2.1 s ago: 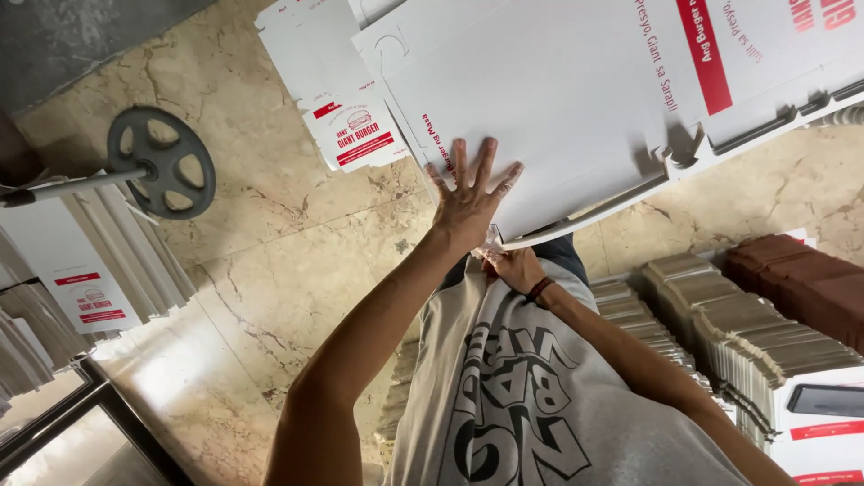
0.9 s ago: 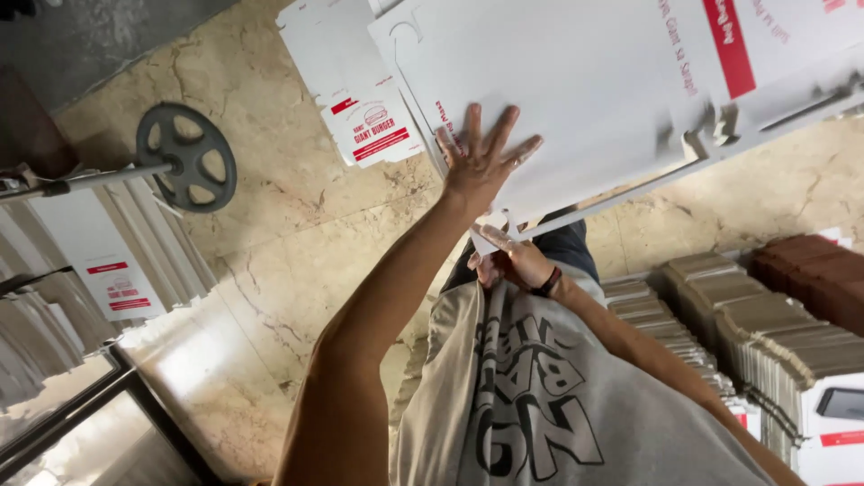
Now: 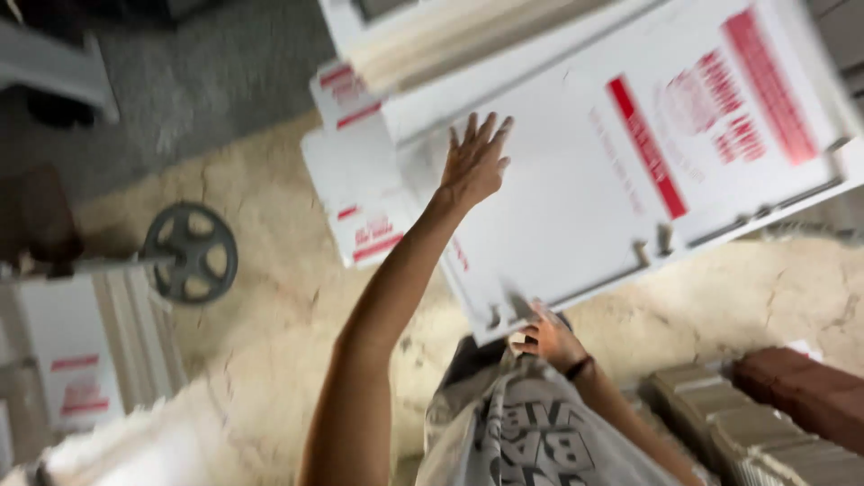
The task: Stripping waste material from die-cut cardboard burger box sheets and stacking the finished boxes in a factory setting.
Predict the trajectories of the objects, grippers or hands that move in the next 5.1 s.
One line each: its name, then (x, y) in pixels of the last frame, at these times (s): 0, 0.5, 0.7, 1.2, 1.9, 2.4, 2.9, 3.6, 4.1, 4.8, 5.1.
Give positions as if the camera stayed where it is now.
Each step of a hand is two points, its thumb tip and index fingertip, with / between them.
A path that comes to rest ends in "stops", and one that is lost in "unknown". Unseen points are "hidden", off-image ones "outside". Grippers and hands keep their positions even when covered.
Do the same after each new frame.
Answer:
batch of white Giant Burger box sheets: (614, 169) (619, 174) (632, 176) (754, 94) (636, 163) (679, 121) (653, 131) (606, 141) (596, 145) stops
left hand: (506, 157)/(508, 117) (604, 71)/(564, 46) (615, 86)/(577, 74) (512, 99)/(520, 53) (497, 276)/(489, 262) (520, 275)/(528, 287) (417, 180)/(433, 144) (417, 171)/(442, 146) (403, 156)/(420, 120) (406, 157)/(421, 136) (414, 160)/(436, 125)
right hand: (531, 299)/(520, 297) (603, 258)/(598, 263) (601, 269)/(599, 265) (703, 270)/(708, 245) (650, 60)/(634, 31) (740, 36)/outside outside (623, 203)/(625, 171) (659, 218)/(672, 190) (603, 216)/(600, 187) (649, 210)/(656, 183)

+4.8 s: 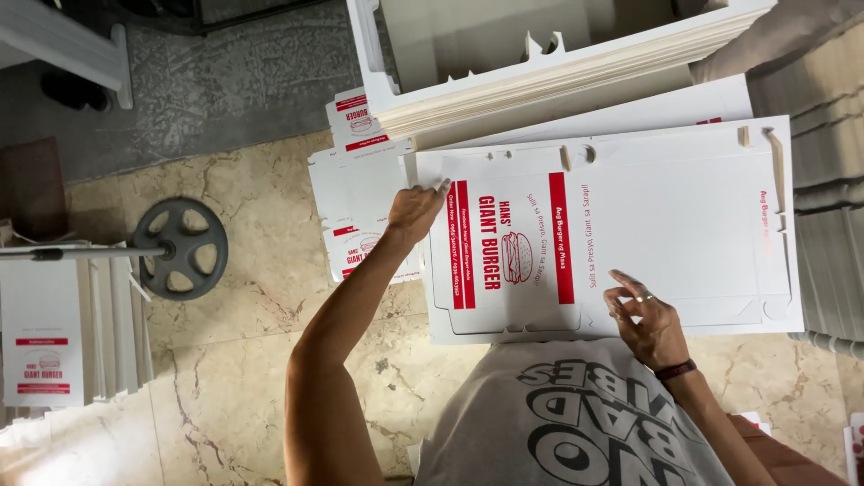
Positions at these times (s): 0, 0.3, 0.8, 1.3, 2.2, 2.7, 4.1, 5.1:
batch of white Giant Burger box sheets: (607, 232) (609, 235) (619, 230) (651, 212) (651, 214) (637, 225) (609, 215) (584, 217)
left hand: (429, 208)/(446, 191) (439, 216)/(465, 188) (620, 314)/(620, 275) (678, 291)/(681, 276) (614, 253)/(621, 236) (460, 178)/(434, 146) (470, 297)/(446, 288) (752, 281)/(778, 229)
right hand: (611, 301)/(611, 274) (653, 302)/(661, 278) (636, 289)/(624, 287) (743, 125)/(741, 114) (819, 189)/(795, 183) (832, 154)/outside (804, 262)/(801, 285) (775, 265)/(802, 279)

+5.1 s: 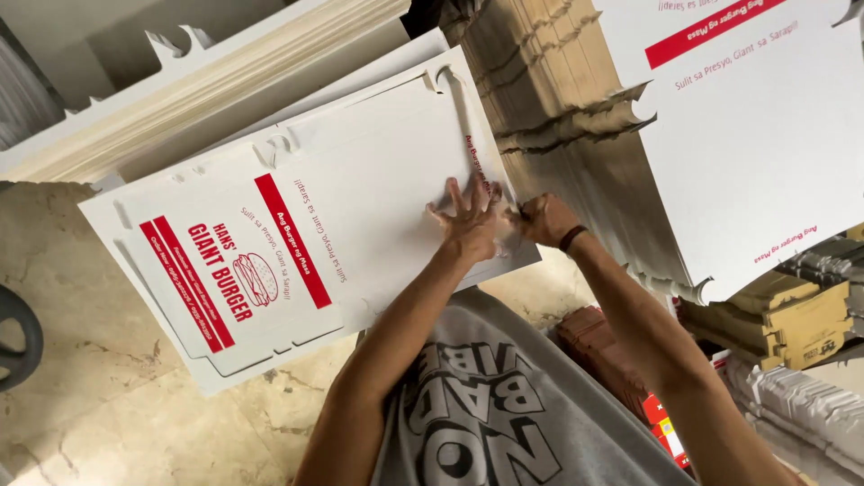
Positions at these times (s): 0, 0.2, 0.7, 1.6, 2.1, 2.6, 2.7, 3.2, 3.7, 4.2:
batch of white Giant Burger box sheets: (324, 223) (328, 222) (350, 220) (378, 166) (352, 210) (347, 200) (348, 202) (353, 197) (361, 203) (358, 217)
left hand: (482, 249)/(495, 192) (487, 251)/(495, 199) (514, 256)/(505, 195) (523, 238)/(517, 168) (499, 219)/(508, 175) (494, 214)/(495, 152) (493, 213)/(491, 150) (509, 188)/(491, 156) (382, 283)/(381, 227) (390, 294)/(387, 234)
right hand: (509, 222)/(533, 229) (511, 227)/(532, 235) (523, 249)/(511, 264) (537, 212)/(526, 249) (527, 220)/(517, 228) (520, 221)/(517, 242) (513, 221)/(521, 240) (526, 211)/(523, 223) (400, 279)/(407, 302) (400, 291)/(410, 322)

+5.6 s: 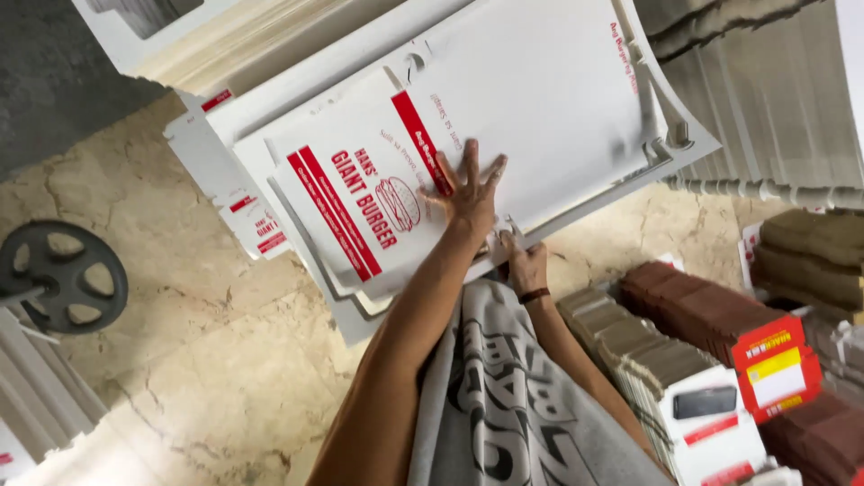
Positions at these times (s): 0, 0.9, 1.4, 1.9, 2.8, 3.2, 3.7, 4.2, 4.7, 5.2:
batch of white Giant Burger box sheets: (466, 142) (452, 170) (441, 172) (448, 166) (464, 152) stops
bunch of white cardboard waste frames: hidden (498, 253) (492, 257) (504, 251) (511, 237) (509, 206) (522, 183) (548, 254) (535, 250) (513, 204)
left hand: (476, 221)/(504, 172) (278, 150)/(270, 139) (273, 177)/(209, 150) (335, 290)/(330, 286) (273, 289)/(266, 290) (179, 280)/(160, 281) outside (175, 321)/(149, 319) (212, 342)/(184, 336) (153, 278)/(130, 276)
right hand: (508, 248)/(505, 261) (655, 150)/(663, 146) (660, 162)/(658, 149) (646, 55)/(659, 73) (675, 34)/(674, 35) outside outside outside outside outside

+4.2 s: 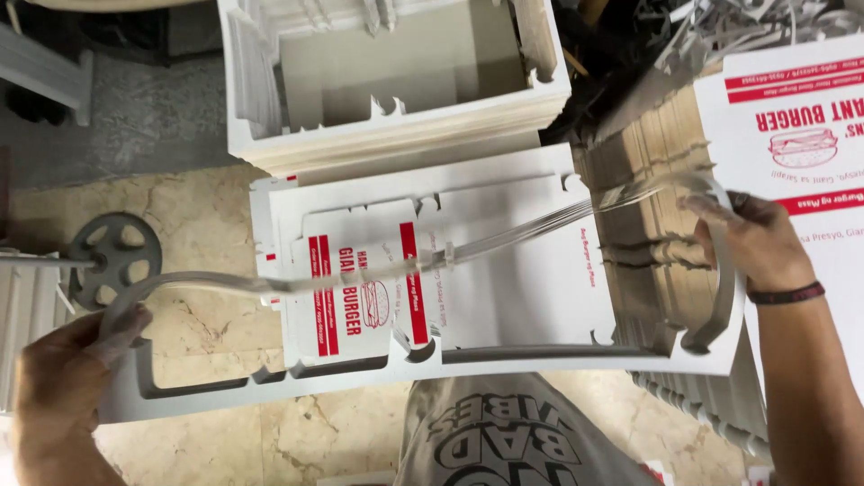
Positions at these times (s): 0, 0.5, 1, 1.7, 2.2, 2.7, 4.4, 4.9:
batch of white Giant Burger box sheets: (452, 277) (452, 277) (452, 277) (452, 277) (452, 277) (452, 277) (787, 187) (807, 244)
bunch of white cardboard waste frames: (419, 364) (430, 363) (423, 321) (391, 122) (393, 125) (413, 113) stops
left hand: (146, 314)/(132, 308) (160, 339)/(146, 328) (150, 281)/(138, 275) (240, 108)/(229, 130) (258, 157)/(273, 143) (275, 155)/(257, 92) outside (766, 69)/(753, 49)
right hand: (687, 201)/(692, 213) (694, 210)/(669, 208) (669, 168)/(673, 169) (544, 2)/(552, 12) (533, 113)/(534, 104) (511, 117)/(513, 73) outside outside

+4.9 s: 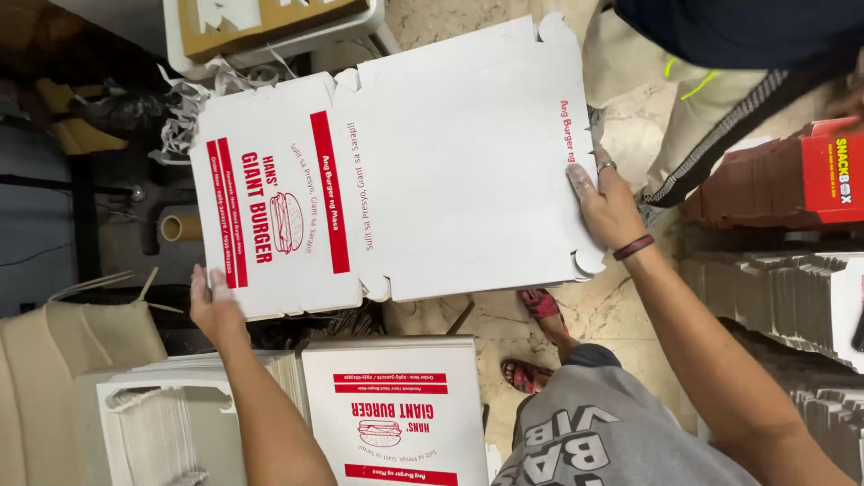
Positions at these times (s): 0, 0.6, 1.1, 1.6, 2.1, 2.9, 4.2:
batch of white Giant Burger box sheets: (391, 182) (391, 196) (455, 268) stops
black smartphone: (859, 331) (859, 331) hidden hidden hidden hidden outside
left hand: (212, 273)/(200, 268) (211, 278)/(186, 278) (419, 430)/(383, 404) (482, 365)/(469, 340) (474, 362)/(466, 346) (472, 368)/(464, 352) (474, 355)/(463, 332)
right hand: (577, 169)/(590, 139) (594, 176)/(587, 171) (614, 394)/(634, 389) (550, 401)/(556, 377) (519, 410)/(513, 386) (508, 365)/(500, 361) outside

